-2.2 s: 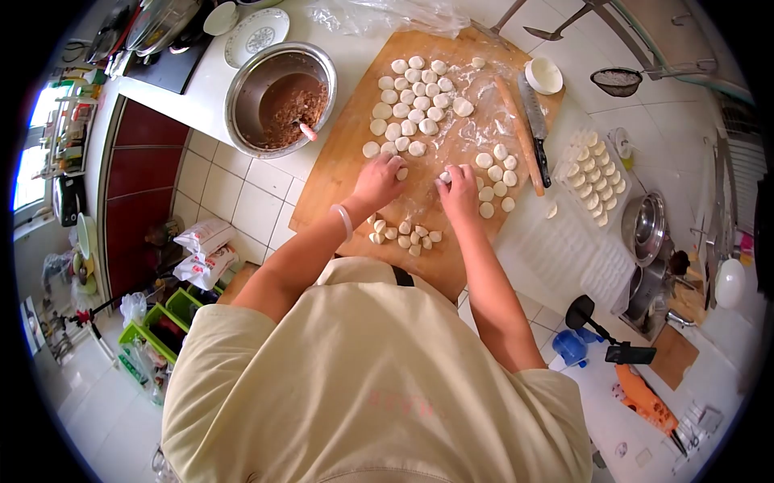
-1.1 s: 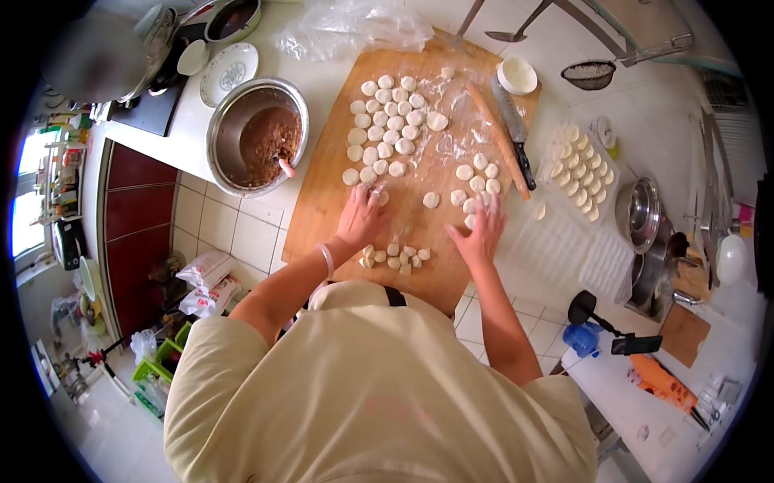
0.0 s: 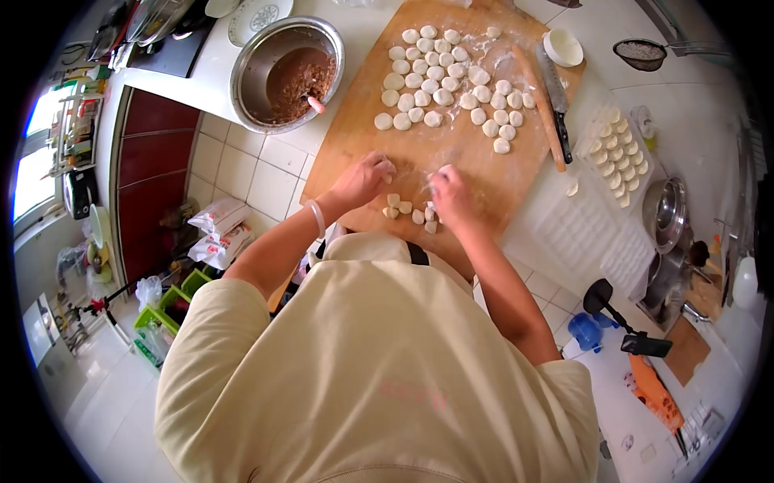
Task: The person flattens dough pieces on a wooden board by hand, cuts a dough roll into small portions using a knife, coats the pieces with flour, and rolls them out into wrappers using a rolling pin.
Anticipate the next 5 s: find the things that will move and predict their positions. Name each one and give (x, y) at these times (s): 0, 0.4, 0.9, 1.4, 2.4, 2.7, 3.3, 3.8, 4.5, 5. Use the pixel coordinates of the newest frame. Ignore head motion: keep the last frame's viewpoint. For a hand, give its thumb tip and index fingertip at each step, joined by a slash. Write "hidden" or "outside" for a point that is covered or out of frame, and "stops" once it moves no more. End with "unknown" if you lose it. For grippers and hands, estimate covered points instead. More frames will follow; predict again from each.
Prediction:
white dough piece: hidden (463, 158) (472, 171) (470, 171) (504, 174) stops
white dough piece: hidden hidden hidden hidden (442, 163) (449, 159) (454, 160) (459, 162) (459, 162) (465, 161)
left hand: (383, 183)/(395, 173) (429, 161)/(432, 144) (424, 162)/(425, 145) (419, 165)/(419, 145) (415, 166)/(416, 145) (410, 169)/(412, 152) (399, 155)/(402, 138) (387, 206)/(398, 198) (415, 202)/(425, 191) (413, 187)/(418, 180)
right hand: (432, 191)/(426, 181) (457, 163)/(466, 147) (463, 174)/(476, 161) (454, 175)/(469, 152) (443, 167)/(442, 151) (444, 164)/(447, 152) (426, 151)/(443, 119) (433, 200)/(431, 194) (451, 135)/(454, 125) (457, 164)/(470, 144)

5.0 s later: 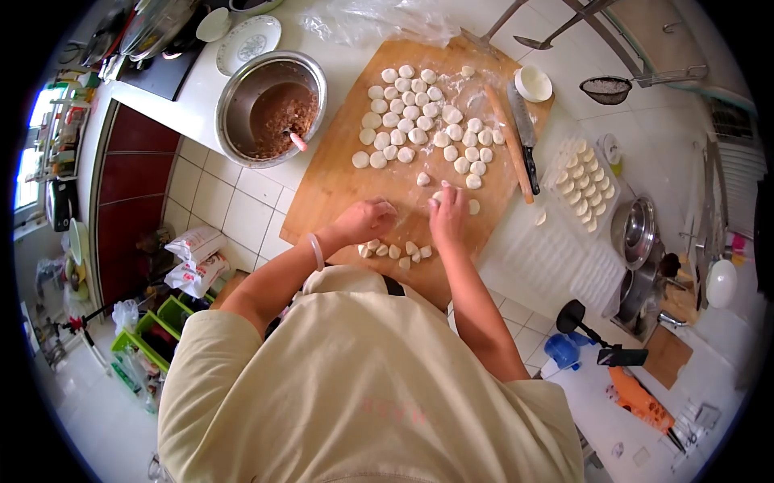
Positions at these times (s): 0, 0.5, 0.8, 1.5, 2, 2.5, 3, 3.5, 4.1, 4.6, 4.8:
white dough piece: hidden hidden hidden hidden hidden hidden hidden (427, 200) (458, 222) (482, 240) (482, 240)
white dough piece: (438, 197) (468, 195) (468, 195) (468, 195) (468, 195) (468, 195) hidden hidden hidden hidden hidden
left hand: (388, 223)/(393, 216) (385, 215)/(392, 209) (378, 217)/(384, 211) (374, 213)/(380, 207) (380, 215)/(386, 208) (373, 209)/(378, 203) (369, 209)/(374, 206) (361, 209)/(367, 204) (367, 212)/(371, 207) (368, 205)/(370, 201) (370, 207)/(373, 201)
right hand: (430, 200)/(443, 181) (397, 169)/(417, 139) (438, 206)/(438, 198) (411, 191)/(414, 183) (418, 204)/(428, 189) (401, 185)/(416, 159) (376, 247)/(375, 239) (421, 201)/(426, 194) (404, 201)/(423, 173) (435, 206)/(436, 203) (400, 235)/(400, 227)

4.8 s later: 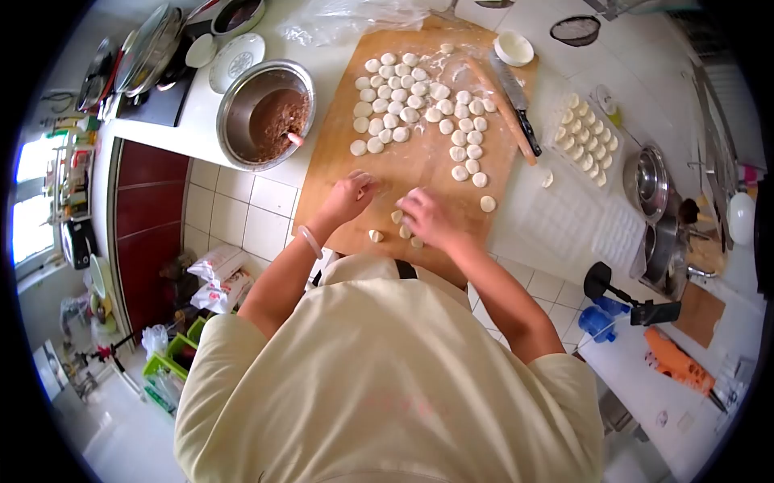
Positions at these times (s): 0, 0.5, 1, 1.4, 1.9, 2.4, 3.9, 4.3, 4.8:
white dough piece: hidden (404, 232) (404, 232) (404, 232) (404, 232) (404, 232) (390, 179) stops
white dough piece: hidden (427, 236) (427, 236) (427, 236) (427, 236) (427, 236) (429, 209) (432, 195) (429, 197)
white dough piece: hidden (421, 226) (421, 226) (421, 226) (419, 226) (417, 183) (448, 187) stops
white dough piece: (398, 216) (415, 179) (429, 180) (446, 188) (468, 199) stops
left hand: (372, 189)/(375, 184) (363, 194)/(366, 187) (366, 195)/(372, 188) (364, 193)/(369, 188) (369, 190)/(374, 185) (366, 192)/(371, 187) (388, 186)/(392, 174) (420, 189)/(422, 149) (411, 153)/(412, 147)
right hand: (406, 213)/(405, 204) (412, 183)/(411, 177) (424, 188)/(428, 171) (400, 178)/(407, 145) (420, 223)/(418, 217) (420, 190)/(423, 182) (430, 216)/(427, 205) (436, 198)/(432, 190) (426, 204)/(427, 191)

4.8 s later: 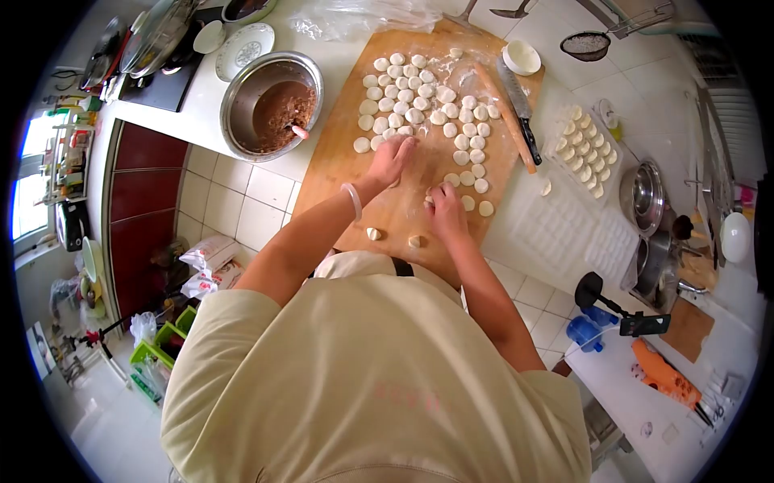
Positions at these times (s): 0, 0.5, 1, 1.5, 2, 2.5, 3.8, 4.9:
white dough piece: (374, 233) (374, 233) (374, 233) (394, 202) (386, 203) (387, 203) hidden hidden
white dough piece: (415, 242) (415, 242) (415, 242) (417, 232) (429, 227) (429, 229) hidden hidden
white dough piece: (394, 180) (390, 162) stops
white dough piece: (429, 198) (426, 199) (451, 181) (451, 181) (451, 181) (451, 181) hidden hidden
left hand: (414, 153)/(416, 148) (391, 171)/(390, 153) (369, 212)/(374, 194) (393, 211)/(398, 200) (383, 211)/(382, 198) (389, 214)/(389, 193) (444, 118)/(455, 116) (460, 69)/(463, 64)
right hand: (426, 205)/(427, 193) (419, 209)/(422, 186) (408, 195)/(412, 177) (411, 235)/(415, 224) (431, 229)/(435, 226) (421, 233)/(428, 219) (446, 139)/(448, 122) (486, 145)/(496, 131)

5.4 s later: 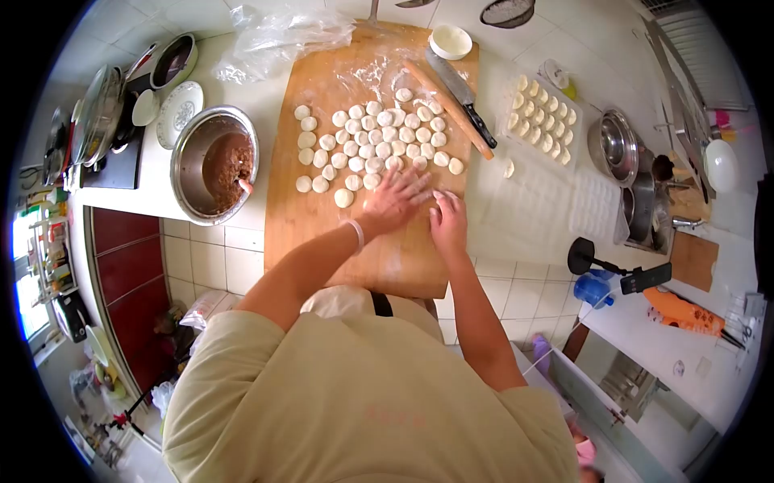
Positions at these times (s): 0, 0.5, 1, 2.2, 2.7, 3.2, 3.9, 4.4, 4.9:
white dough piece: (400, 126) (423, 210) (426, 220) hidden hidden hidden hidden hidden hidden
left hand: (419, 208)/(432, 187) (383, 226)/(393, 205) (369, 247)/(381, 231) (398, 186)/(412, 165) (366, 198)/(374, 172) (332, 213)/(320, 190) (360, 199)/(352, 170) (383, 248)/(383, 209) (367, 206)/(373, 189)
right hand: (435, 209)/(436, 193) (420, 216)/(424, 206) (413, 223)/(430, 200) (455, 113)/(458, 99) (439, 41)/(435, 37) (379, 179)/(373, 174) (367, 167)/(363, 165) (453, 126)/(461, 108) (450, 163)/(462, 157)

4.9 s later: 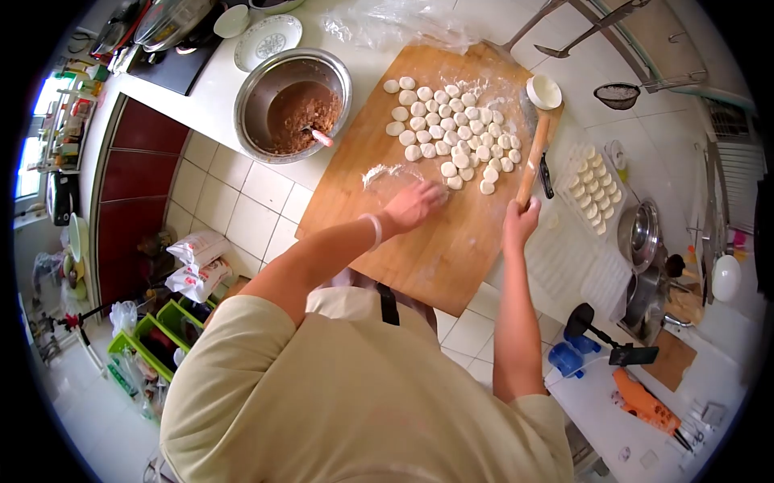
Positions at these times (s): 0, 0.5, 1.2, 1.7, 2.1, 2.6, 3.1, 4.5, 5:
wooden rolling pin: (532, 163) (438, 261) (445, 247) (441, 263) (440, 266) (449, 249) (434, 265) (433, 239) (429, 241)
white dough piece: (438, 193) (411, 209) (403, 230) (403, 227) (405, 231) (410, 236) (403, 232) (390, 233) (387, 231)
left hand: (428, 207)/(439, 193) (412, 203)/(413, 196) (403, 224)/(404, 216) (410, 172)/(397, 145) (407, 216)/(406, 206) (409, 221)/(405, 216) (396, 226)/(391, 223) (385, 217)/(384, 212) (386, 212)/(380, 207)
right hand: (515, 198)/(525, 196) (443, 271)/(448, 253) (413, 239)/(433, 218) (425, 266)/(436, 248) (426, 270)/(431, 255) (424, 236)/(438, 213) (411, 259)/(429, 236) (407, 223)/(428, 199) (403, 231)/(425, 207)

